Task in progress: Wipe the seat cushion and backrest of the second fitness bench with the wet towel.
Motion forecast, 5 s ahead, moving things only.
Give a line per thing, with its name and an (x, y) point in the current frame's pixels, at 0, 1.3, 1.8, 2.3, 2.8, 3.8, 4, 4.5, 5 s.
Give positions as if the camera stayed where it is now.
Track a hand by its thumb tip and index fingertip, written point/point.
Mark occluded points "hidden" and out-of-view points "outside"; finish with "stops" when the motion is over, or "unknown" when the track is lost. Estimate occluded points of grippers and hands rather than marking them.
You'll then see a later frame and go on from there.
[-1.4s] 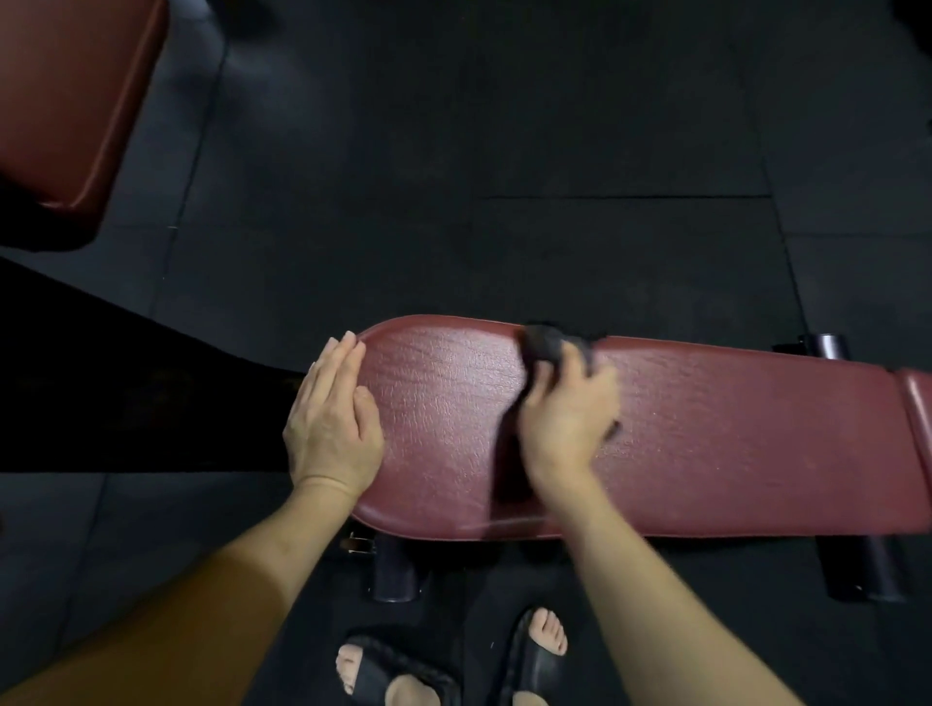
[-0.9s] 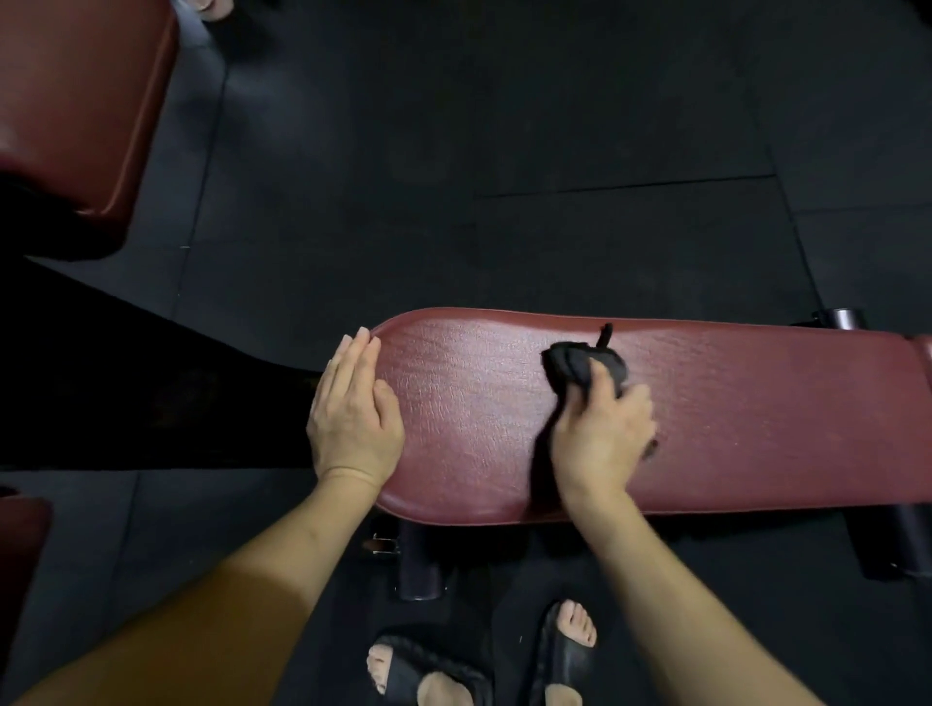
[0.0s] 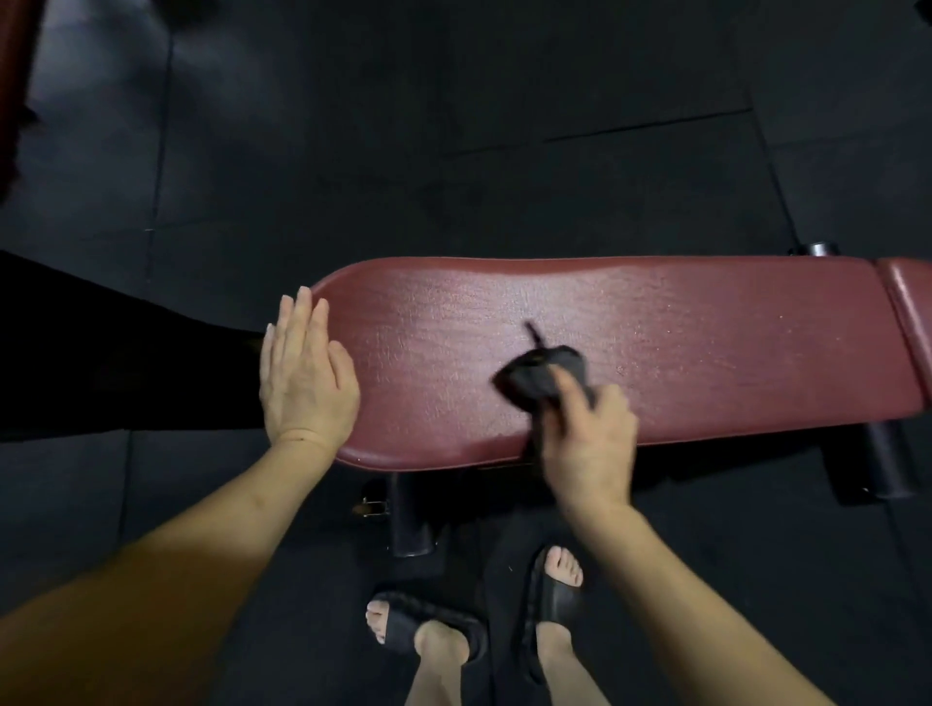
dark gray towel: (550, 377) (300, 379) (330, 431) (371, 442) (479, 424) (619, 271) (630, 342) (651, 267) (661, 248)
left hand: (323, 342)/(311, 300) (254, 460)/(254, 423) (280, 486)/(282, 449) (280, 478)/(290, 436) (417, 459)/(428, 422) (549, 319)/(544, 275) (549, 318)/(540, 273) (556, 317)/(538, 282) (557, 318)/(537, 283)
right hand: (551, 404)/(561, 369) (311, 403)/(302, 376) (347, 453)/(321, 426) (376, 463)/(362, 437) (502, 447)/(477, 419) (622, 285)/(627, 263) (635, 362)/(635, 335) (669, 279)/(666, 262) (676, 258)/(674, 248)

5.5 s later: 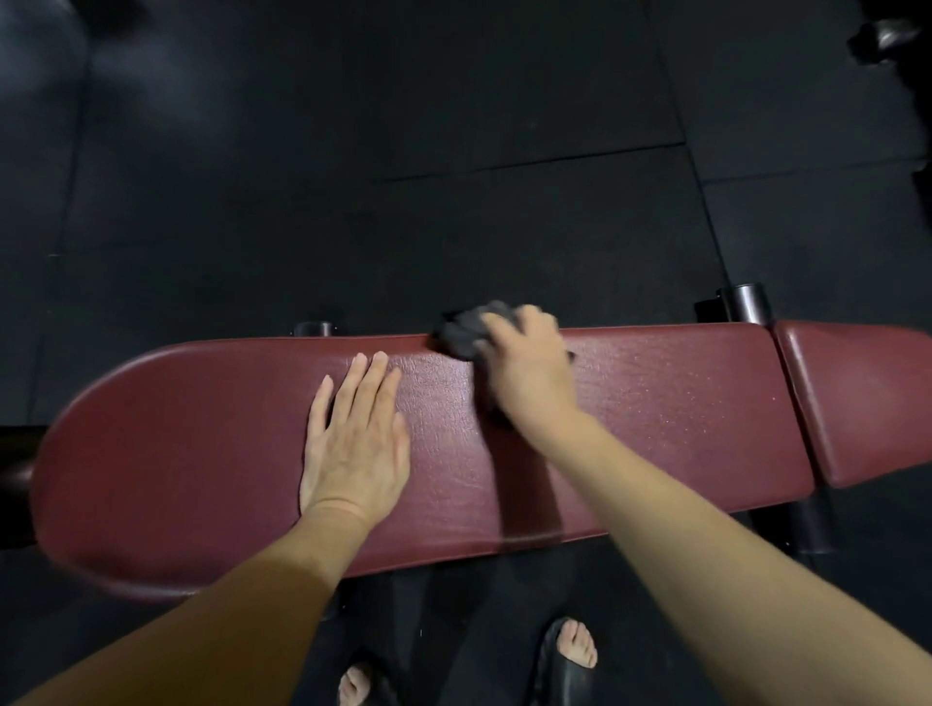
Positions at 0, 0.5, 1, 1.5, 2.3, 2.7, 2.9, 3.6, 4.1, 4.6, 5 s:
dark gray towel: (479, 330) (536, 359) (514, 385) (504, 415) (586, 461) (592, 479) (544, 478) (510, 486) (541, 495) (673, 468) (645, 344)
left hand: (393, 412)/(381, 366) (401, 413)/(384, 367) (402, 413)/(386, 368) (396, 412)/(387, 368) (383, 475)/(406, 433) (395, 493)/(414, 458) (400, 494)/(415, 460) (410, 499)/(423, 464) (448, 506)/(458, 474) (582, 417)/(577, 390) (583, 391)/(568, 352)
right hand: (493, 341)/(493, 321) (551, 382)/(547, 356) (529, 409)/(528, 380) (519, 442)/(518, 409) (567, 484)/(590, 464) (584, 503)/(601, 477) (527, 503)/(550, 478) (501, 515)/(519, 487) (552, 516)/(556, 484) (677, 489)/(681, 465) (654, 355)/(660, 332)

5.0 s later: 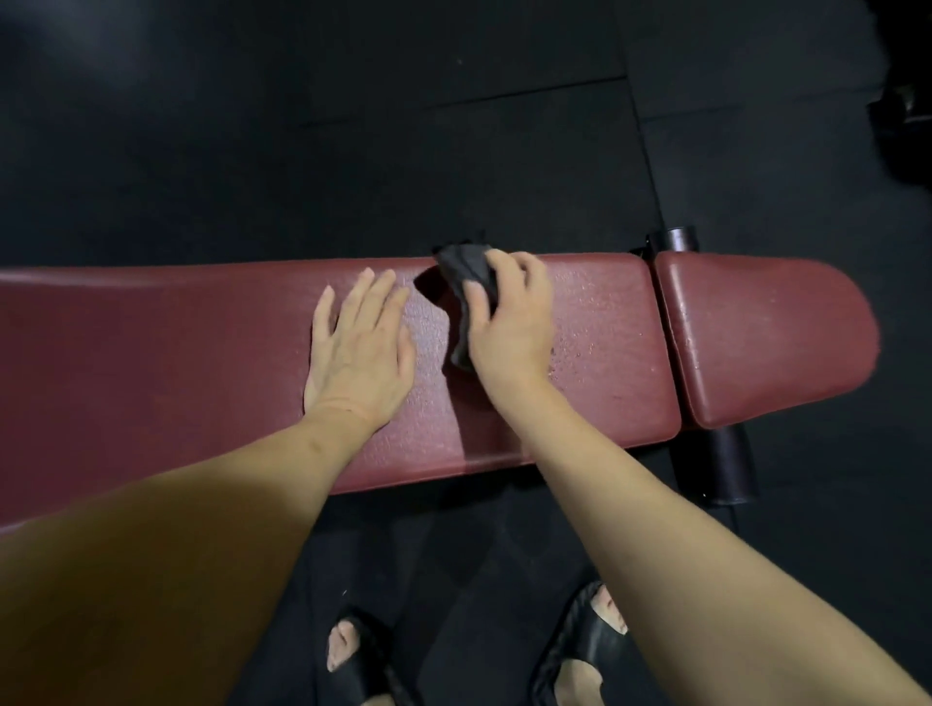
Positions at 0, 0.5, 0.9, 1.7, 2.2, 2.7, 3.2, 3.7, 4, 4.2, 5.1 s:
dark gray towel: (469, 272) (529, 259) (583, 259) (475, 305) (475, 357) (473, 389) (463, 404) (496, 389) (618, 364) (613, 315) (546, 247)
left hand: (399, 326)/(393, 285) (406, 329)/(393, 288) (406, 329)/(394, 289) (405, 329)/(393, 286) (407, 331)/(393, 286) (407, 331)/(397, 289) (409, 339)/(414, 316) (417, 339)/(414, 324) (498, 298)/(508, 281) (507, 289)/(510, 271) (506, 288)/(502, 265)
right hand: (477, 284)/(489, 258) (525, 273)/(537, 256) (591, 268)/(602, 250) (481, 323)/(486, 296) (476, 378)/(483, 346) (469, 415)/(478, 382) (460, 429)/(469, 395) (492, 409)/(503, 384) (624, 380)/(638, 360) (620, 328)/(634, 324) (551, 260)/(556, 256)

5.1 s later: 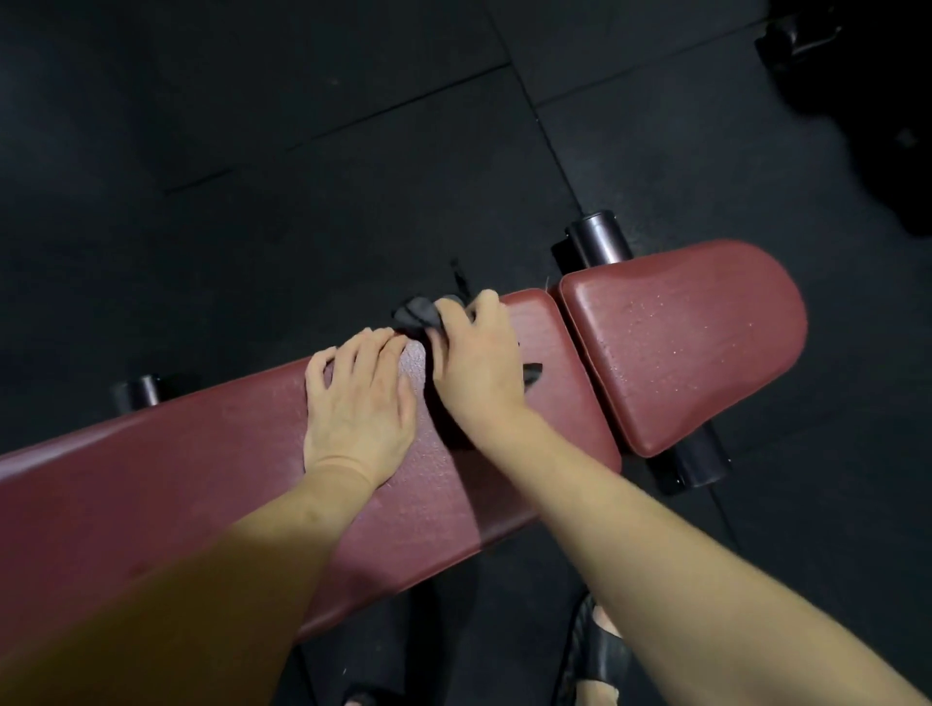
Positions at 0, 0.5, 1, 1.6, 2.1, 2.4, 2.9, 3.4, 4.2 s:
dark gray towel: (430, 316) (558, 384) (547, 391) (522, 300) (565, 361) (548, 346) (499, 474) (611, 444) (581, 268)
left hand: (396, 374)/(390, 342) (395, 376)/(388, 343) (399, 375)/(389, 343) (398, 374)/(389, 343) (398, 374)/(390, 343) (400, 377)/(394, 345) (394, 398)/(397, 366) (451, 399)/(437, 394) (553, 323)/(539, 293)
right hand: (437, 331)/(445, 320) (568, 402)/(575, 380) (551, 407)/(557, 386) (533, 308)/(538, 292) (575, 369)/(582, 356) (560, 358)/(566, 344) (502, 501)/(509, 470) (628, 461)/(624, 426) (591, 278)/(594, 261)

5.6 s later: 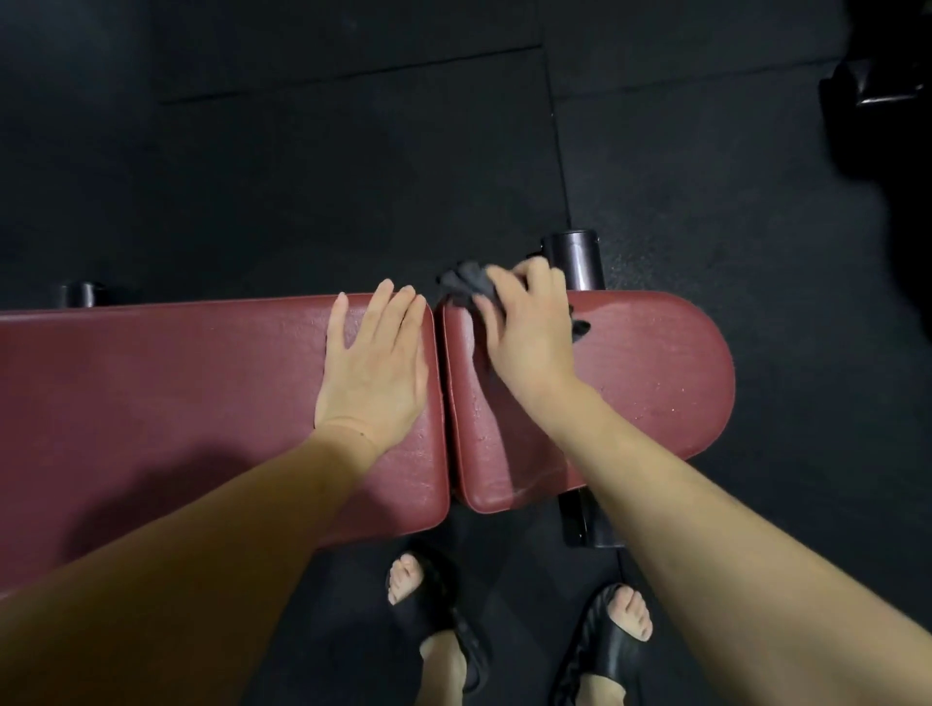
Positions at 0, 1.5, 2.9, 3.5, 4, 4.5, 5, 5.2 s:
dark gray towel: (476, 285) (586, 401) (623, 379) (581, 296) (596, 282) (685, 289) (731, 334) (720, 346)
left hand: (410, 343)/(404, 293) (411, 345)/(410, 297) (430, 371)/(450, 332) (509, 345)/(513, 317) (506, 342)/(512, 310) (549, 351)/(548, 322) stops
right hand: (489, 295)/(494, 279) (596, 423)/(606, 397) (630, 400)/(650, 379) (589, 310)/(602, 302) (607, 296)/(615, 295) (684, 306)/(695, 300) (739, 354)/(752, 346) (722, 362)/(740, 352)

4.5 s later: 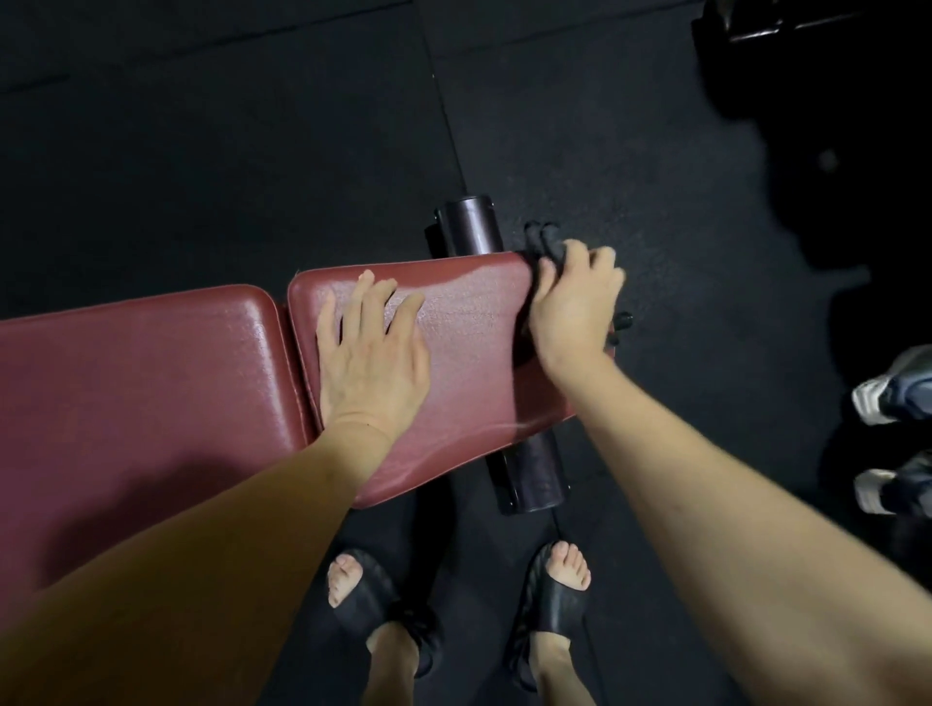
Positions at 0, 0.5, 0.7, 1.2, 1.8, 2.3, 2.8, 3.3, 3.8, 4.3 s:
dark gray towel: (549, 245) (603, 286) (592, 299) (520, 263) (520, 363) (511, 374) (347, 285) (312, 430) (375, 600) hidden
left hand: (407, 329)/(407, 298) (412, 327)/(407, 299) (413, 328)/(407, 299) (414, 330)/(410, 300) (416, 333)/(411, 302) (416, 333)/(414, 304) (217, 418)/(229, 371) (195, 515)/(203, 453) (117, 700)/(147, 591) unknown
right hand: (549, 263)/(562, 255) (611, 305)/(624, 294) (595, 315)/(612, 302) (539, 273)/(539, 254) (535, 381)/(548, 354) (519, 395)/(529, 373) (362, 295)/(365, 278) (328, 448)/(321, 424) (388, 612)/(380, 570) unknown

